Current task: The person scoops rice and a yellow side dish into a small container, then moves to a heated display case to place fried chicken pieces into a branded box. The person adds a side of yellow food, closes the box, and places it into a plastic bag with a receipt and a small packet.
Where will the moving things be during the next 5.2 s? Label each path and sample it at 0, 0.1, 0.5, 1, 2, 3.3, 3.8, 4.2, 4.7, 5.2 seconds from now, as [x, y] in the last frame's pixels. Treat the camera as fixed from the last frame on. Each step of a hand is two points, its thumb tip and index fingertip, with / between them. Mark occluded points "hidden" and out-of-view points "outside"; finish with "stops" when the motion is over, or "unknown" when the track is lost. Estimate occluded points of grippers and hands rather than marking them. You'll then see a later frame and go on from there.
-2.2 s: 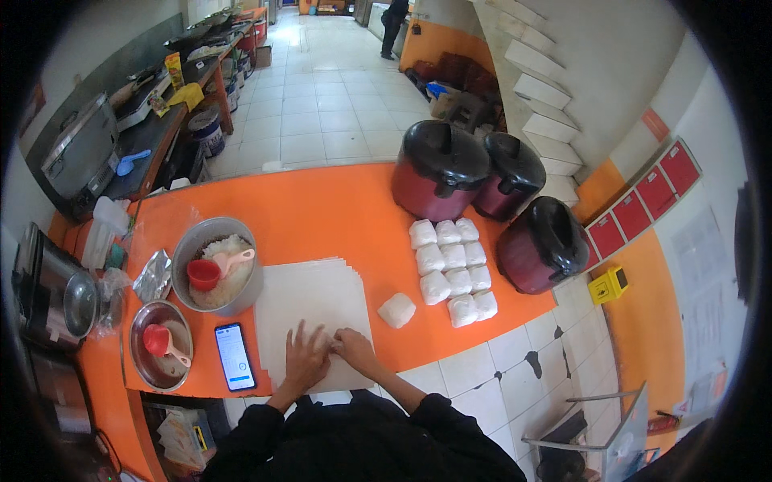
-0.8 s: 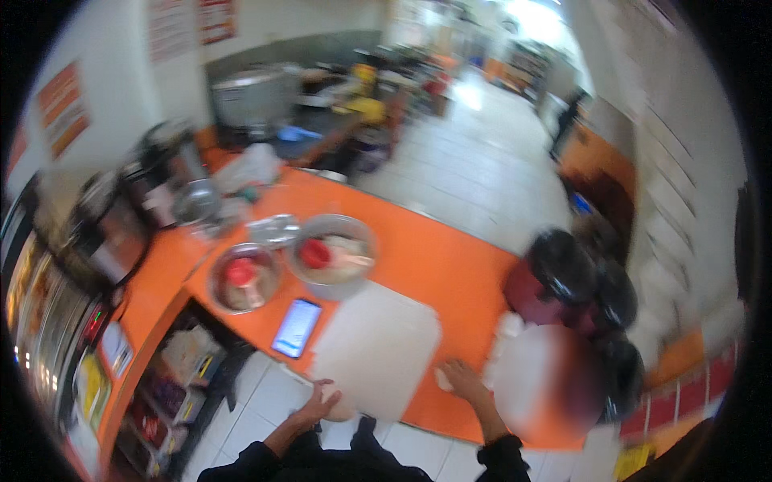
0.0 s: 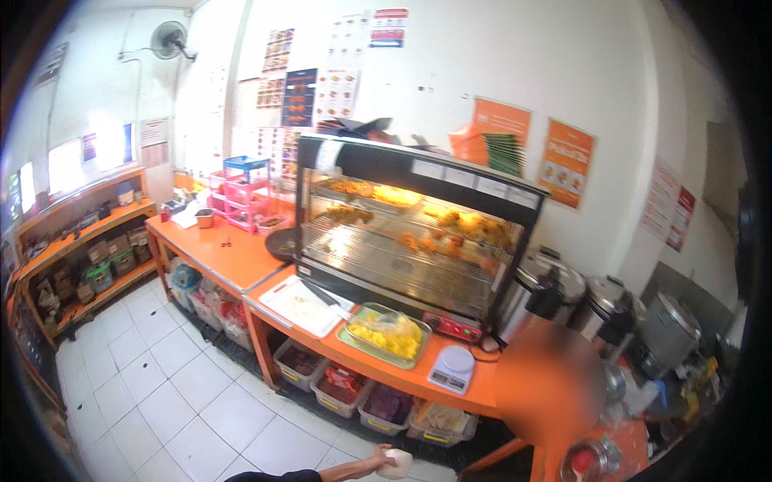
paper-wrapped rice ball: [394, 463] [405, 448] hidden hidden [478, 366] stops
blue and orange takeaway box: [359, 128] [359, 128] [359, 128] [359, 128] [377, 127] [318, 248] [283, 266] [266, 285] [278, 263] [279, 263]
left hand: [401, 453]/[398, 450] [413, 444]/[409, 437] [463, 379]/[463, 365] [471, 336]/[475, 325] [381, 127]/[380, 120] [293, 240]/[280, 219] [260, 246]/[264, 236] [243, 272]/[244, 268] [271, 270]/[271, 256] [310, 206]/[319, 182]
right hand: [369, 454]/[373, 436] [369, 437]/[372, 419] [404, 344]/[405, 331] [448, 290]/[452, 282] [422, 271]/[433, 262] [327, 244]/[331, 237] [289, 256]/[287, 251] [283, 253]/[291, 253] [290, 259]/[296, 250] [375, 308]/[385, 297]

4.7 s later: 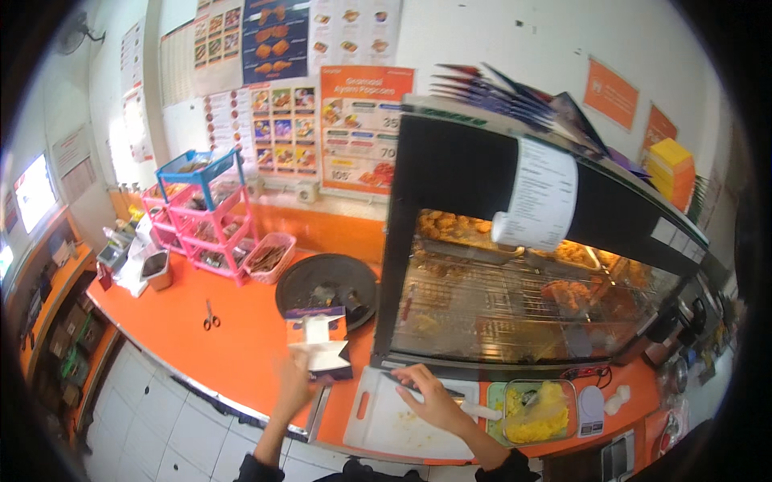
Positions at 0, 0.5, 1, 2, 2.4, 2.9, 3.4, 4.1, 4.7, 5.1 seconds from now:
paper-wrapped rice ball: [613, 406] [613, 406] [613, 406] [613, 406] [613, 406] [613, 406] [613, 406] [604, 402] [602, 411] [492, 440]
blue and orange takeaway box: [579, 120] [579, 120] [565, 138] [467, 401] [391, 396] [311, 391] [315, 403] hidden hidden [297, 400]
left hand: [329, 385]/[316, 358] [476, 331]/[510, 275] [541, 148]/[551, 128] [459, 420]/[456, 407] [355, 417]/[354, 401] [291, 391]/[278, 373] [300, 394]/[292, 374] [433, 388]/[434, 371] [598, 411]/[589, 414] [485, 440]/[469, 436]
right hand: [394, 393]/[393, 369] [532, 400]/[534, 377] [551, 409]/[552, 387] [468, 416]/[483, 387] [423, 406]/[448, 374] [327, 440]/[356, 402] [356, 442]/[374, 414] [589, 404]/[605, 400] [601, 414]/[604, 389] [600, 402]/[613, 391]

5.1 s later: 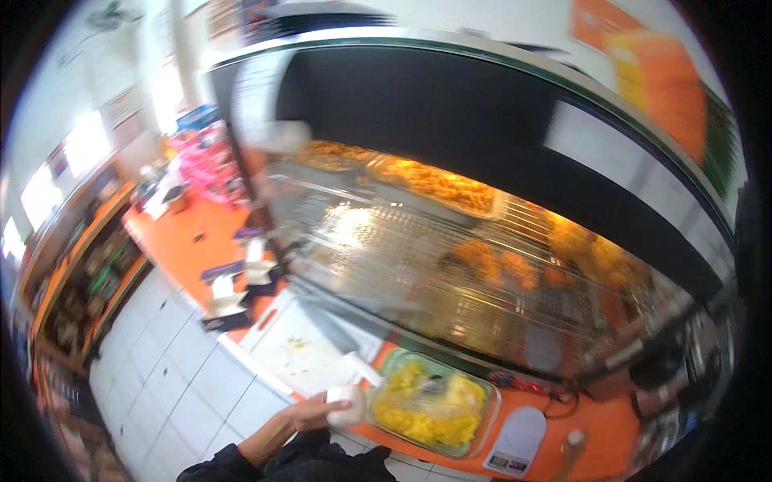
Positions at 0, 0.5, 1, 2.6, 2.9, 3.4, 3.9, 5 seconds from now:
paper-wrapped rice ball: [345, 406] [272, 325] [260, 318] [251, 284] [246, 274] stops
paper-wrapped rice ball: [575, 439] [473, 441] [227, 299] [217, 317] stops
left hand: [350, 405]/[352, 396] [286, 335]/[272, 319] [225, 317]/[213, 302] [247, 292]/[253, 284] [216, 269]/[223, 261] [288, 307]/[286, 296] [417, 411]/[423, 400] [407, 429]/[416, 424]
right hand: [562, 434]/[585, 427] [451, 440]/[486, 415] [219, 311]/[235, 291] [246, 295]/[250, 276] [277, 311]/[284, 298] [485, 393]/[490, 398] [413, 422]/[418, 409] [627, 342]/[642, 356]

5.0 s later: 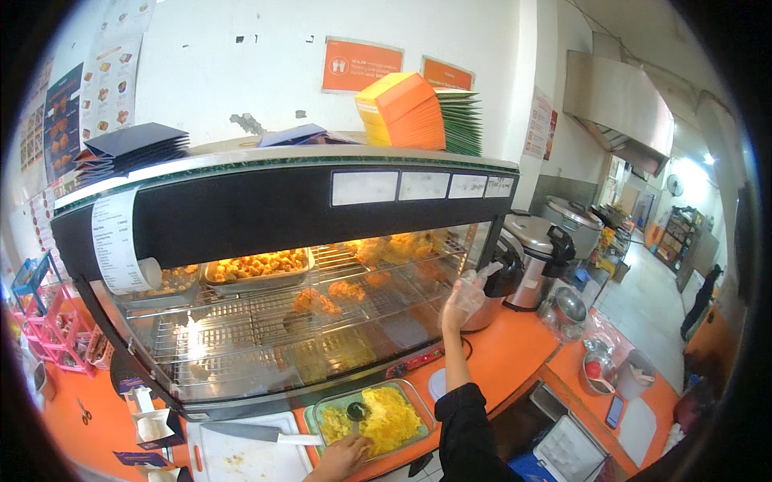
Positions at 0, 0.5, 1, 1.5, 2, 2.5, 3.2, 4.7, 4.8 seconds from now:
breaded chicken cutlet: hidden hidden hidden [363, 370] [251, 459] [248, 457] [243, 455] [233, 459] [234, 459]
sliding glass door: [386, 295] [355, 306] [282, 327] stops
left hand: [372, 452]/[373, 444] [332, 452]/[333, 441] [319, 466]/[315, 451] [261, 471]/[258, 460] [243, 474]/[232, 462] [259, 467]/[244, 452] [256, 466]/[245, 449] [265, 469]/[233, 449] [266, 470]/[236, 449]
right hand: [466, 284]/[486, 283] [430, 289]/[442, 284] [385, 233]/[399, 244] [367, 366]/[368, 353] [263, 448]/[272, 437] [441, 264]/[461, 247] [396, 249]/[404, 242] [284, 422]/[284, 396] [284, 428]/[286, 403]

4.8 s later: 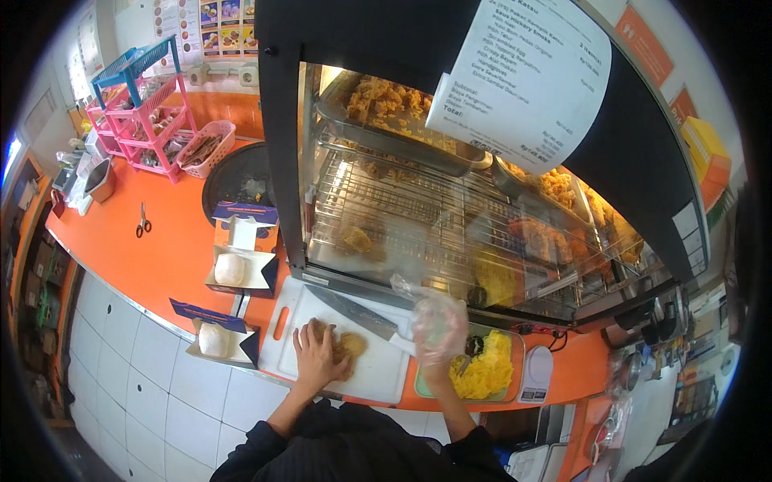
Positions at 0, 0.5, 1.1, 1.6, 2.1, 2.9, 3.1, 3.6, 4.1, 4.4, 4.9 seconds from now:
white-handled kitchen knife: [364, 318] [350, 329] [344, 363] [342, 357] [344, 349] [345, 335] [349, 341] [348, 345] [340, 346] [340, 361] [338, 361]
left hand: [347, 359]/[331, 326] [304, 320]/[298, 305] [309, 296]/[310, 295] [310, 297]/[308, 295] [313, 288]/[307, 307] [312, 278]/[309, 299] [310, 278]/[309, 300] [307, 284]/[306, 305] [296, 285]/[297, 310] [298, 296]/[296, 302] [292, 300]/[291, 305]
right hand: [410, 333]/[431, 310] [389, 363]/[394, 354] [375, 383]/[379, 366] [373, 381]/[377, 366] [379, 377]/[385, 360] [386, 365]/[393, 351] [386, 366]/[392, 349] [389, 366]/[385, 356] [385, 370]/[387, 355] [381, 387]/[386, 374] [377, 382]/[382, 369]

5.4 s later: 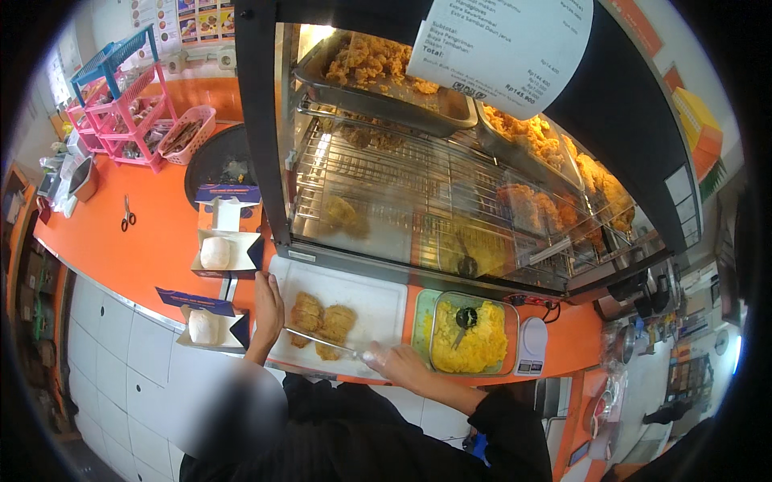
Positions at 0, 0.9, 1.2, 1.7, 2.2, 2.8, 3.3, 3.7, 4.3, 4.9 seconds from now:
white-handled kitchen knife: [328, 343] [324, 346] [328, 354] [328, 358] [341, 298] [335, 291] stops
breaded chicken cutlet: [334, 331] [334, 331] [334, 331] [334, 331] [334, 331] [334, 331] [328, 337] [336, 337] [303, 344] [246, 329]
left hand: [272, 277]/[273, 281] [266, 285]/[270, 287] [275, 290]/[275, 293] [275, 294]/[273, 297] [249, 285]/[242, 281] [251, 367]/[242, 366] [283, 402]/[286, 401] [168, 344]/[176, 337] [199, 325]/[194, 308] [190, 321]/[189, 305]
right hand: [368, 362]/[373, 348] [367, 365]/[372, 351] [373, 374]/[377, 359] [365, 379]/[373, 367] [391, 322]/[392, 314] [354, 329]/[378, 284] [331, 354]/[333, 314] [331, 345]/[340, 317] [296, 357]/[301, 330] [243, 333]/[240, 315]

